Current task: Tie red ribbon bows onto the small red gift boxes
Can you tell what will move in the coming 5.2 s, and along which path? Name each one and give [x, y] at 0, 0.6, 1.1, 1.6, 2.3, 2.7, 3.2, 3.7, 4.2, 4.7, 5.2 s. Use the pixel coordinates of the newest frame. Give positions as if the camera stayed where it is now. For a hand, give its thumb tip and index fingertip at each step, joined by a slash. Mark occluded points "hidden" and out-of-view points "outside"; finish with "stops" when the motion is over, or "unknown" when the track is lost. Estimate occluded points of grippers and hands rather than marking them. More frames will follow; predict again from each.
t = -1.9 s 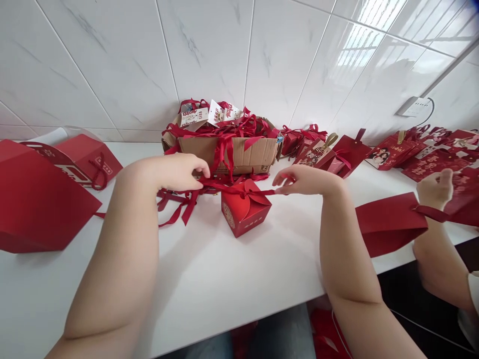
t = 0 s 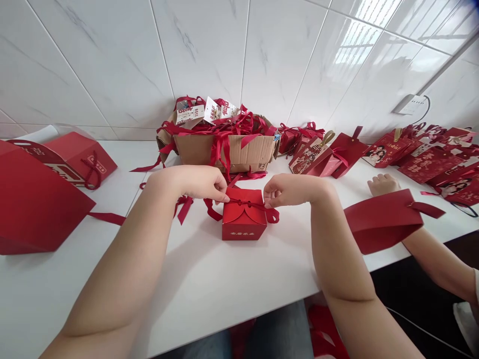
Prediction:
small red gift box with gold emblem: [244, 216] [238, 213] [237, 214] [236, 216] [236, 217] [237, 216] [238, 217] [238, 220] [237, 224] [243, 225] [242, 226]
red bow ribbon: [247, 203] [241, 199] [241, 198] [247, 192] [246, 194] [248, 187] [246, 192] [242, 204] [242, 203] [248, 199] [251, 199]
left hand: [231, 201]/[212, 205] [227, 195]/[209, 198] [228, 200]/[209, 201] [257, 180]/[244, 187] [254, 177]/[251, 186] [251, 173]/[247, 181] [233, 200]/[226, 199] [229, 210]/[222, 205] [228, 212]/[224, 209] [234, 206]/[231, 204] [258, 186]/[268, 186]
right hand: [270, 209]/[272, 208] [259, 208]/[267, 204] [274, 204]/[275, 206] [253, 192]/[249, 188] [245, 191]/[245, 188] [244, 193]/[245, 193] [248, 194]/[255, 202] [251, 209]/[246, 205] [246, 212]/[253, 219] [249, 203]/[248, 198] [247, 209]/[243, 215]

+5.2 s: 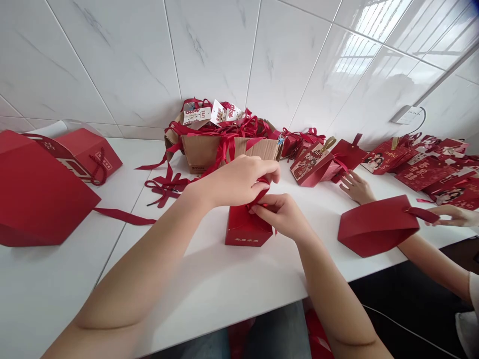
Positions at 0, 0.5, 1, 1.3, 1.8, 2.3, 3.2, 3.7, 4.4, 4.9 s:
small red gift box with gold emblem: [248, 224] [252, 220] [251, 219] [248, 214] stops
red bow ribbon: [257, 198] [257, 196] [257, 191] [259, 190] [262, 184] [261, 188] [261, 191] [262, 194] stops
left hand: [265, 186]/[274, 187] [265, 185]/[249, 190] [260, 190]/[250, 191] [260, 189]/[252, 191] [265, 195]/[262, 184] [256, 194]/[252, 193] [254, 193]/[252, 192] [249, 193]/[250, 191] [250, 193]/[252, 191] [256, 191]/[259, 194]
right hand: [253, 208]/[249, 214] [258, 192]/[258, 206] [257, 193]/[262, 188] [257, 194]/[258, 199] [264, 186]/[260, 196] [263, 184]/[258, 198] [260, 190]/[259, 195] [274, 201]/[262, 192] [277, 188]/[274, 185] [268, 196]/[261, 188]

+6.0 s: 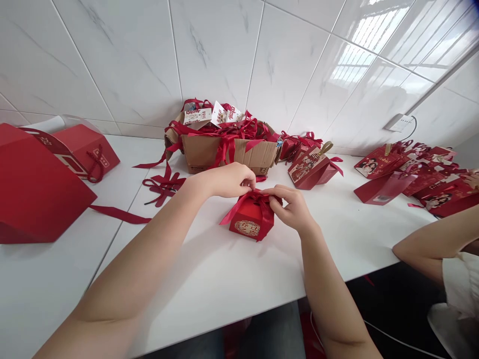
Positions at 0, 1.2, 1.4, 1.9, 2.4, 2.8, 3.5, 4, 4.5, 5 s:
small red gift box with gold emblem: [251, 218] [251, 215] [249, 215] [249, 215] [249, 212] [247, 211] [246, 209] [245, 207] [246, 208] [250, 205]
red bow ribbon: [255, 196] [252, 196] [250, 195] [250, 194] [250, 193] [249, 191] [249, 189] [249, 186] [252, 187] [254, 184]
left hand: [248, 191]/[252, 193] [245, 188]/[248, 189] [243, 189]/[246, 188] [245, 188]/[247, 188] [243, 185]/[246, 186] [246, 183]/[248, 185] [245, 180]/[248, 183] [246, 176]/[243, 175] [244, 204]/[234, 196] [239, 208]/[219, 205]
right hand: [274, 199]/[258, 195] [275, 202]/[258, 201] [274, 205]/[254, 203] [275, 208]/[254, 202] [272, 207]/[253, 199] [270, 209]/[250, 199] [267, 207]/[249, 195] [266, 206]/[249, 191] [271, 197]/[257, 188] [273, 188]/[264, 179]

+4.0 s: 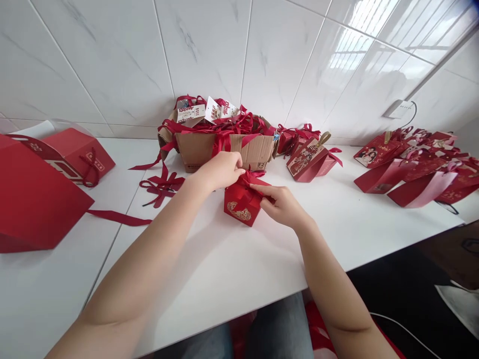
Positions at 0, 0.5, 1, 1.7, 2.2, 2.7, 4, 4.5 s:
left hand: [242, 172]/[240, 171] [241, 200]/[231, 193] [236, 204]/[216, 202] [228, 209]/[227, 194] [229, 211]/[225, 207] unknown
right hand: [264, 201]/[247, 186] [269, 192]/[254, 183] [271, 182]/[260, 174] [258, 189]/[246, 188] [260, 189]/[244, 188] [261, 189]/[250, 181] [271, 190]/[260, 174] [270, 188]/[261, 175]

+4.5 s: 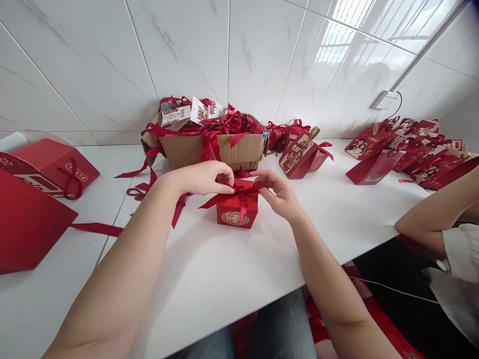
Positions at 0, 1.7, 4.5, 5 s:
small red gift box with gold emblem: [237, 206] [238, 206] [302, 181] [302, 181]
red bow ribbon: [239, 189] [239, 185] [307, 168] [307, 168]
red gift bag with window: [29, 221] [29, 221] outside [209, 206]
left hand: [235, 192]/[230, 188] [240, 179]/[230, 167] unknown
right hand: [261, 189]/[251, 177] [254, 199]/[238, 191] [10, 222]/[15, 203] [225, 183]/[221, 182]

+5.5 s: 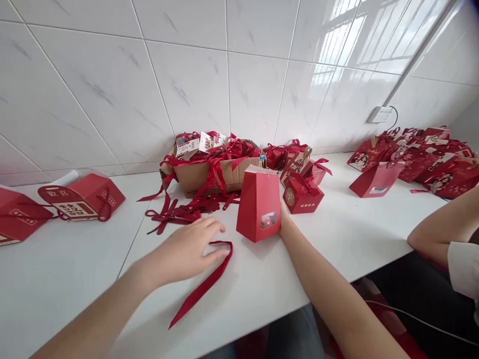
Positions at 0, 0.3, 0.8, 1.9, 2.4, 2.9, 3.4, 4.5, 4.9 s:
red gift bag with window: [259, 205] [226, 214] [238, 266] [239, 256] [235, 252] [229, 259] stops
long red ribbon: [206, 284] [194, 302] stops
short red ribbon: [238, 203] [238, 203] [238, 203] [232, 201] [236, 197] [226, 206] [215, 217] [211, 223] [210, 226]
left hand: [196, 257]/[199, 228] [206, 234]/[209, 215] [228, 284]/[233, 257] [228, 275]/[230, 244] [206, 274]/[227, 237] [209, 232]/[212, 244] [214, 234]/[214, 240] [216, 230]/[216, 238] [216, 231]/[214, 237]
right hand: [269, 185]/[253, 191] [245, 201]/[240, 202] [249, 204]/[244, 199] [234, 204]/[236, 205] [233, 206]/[236, 203] unknown

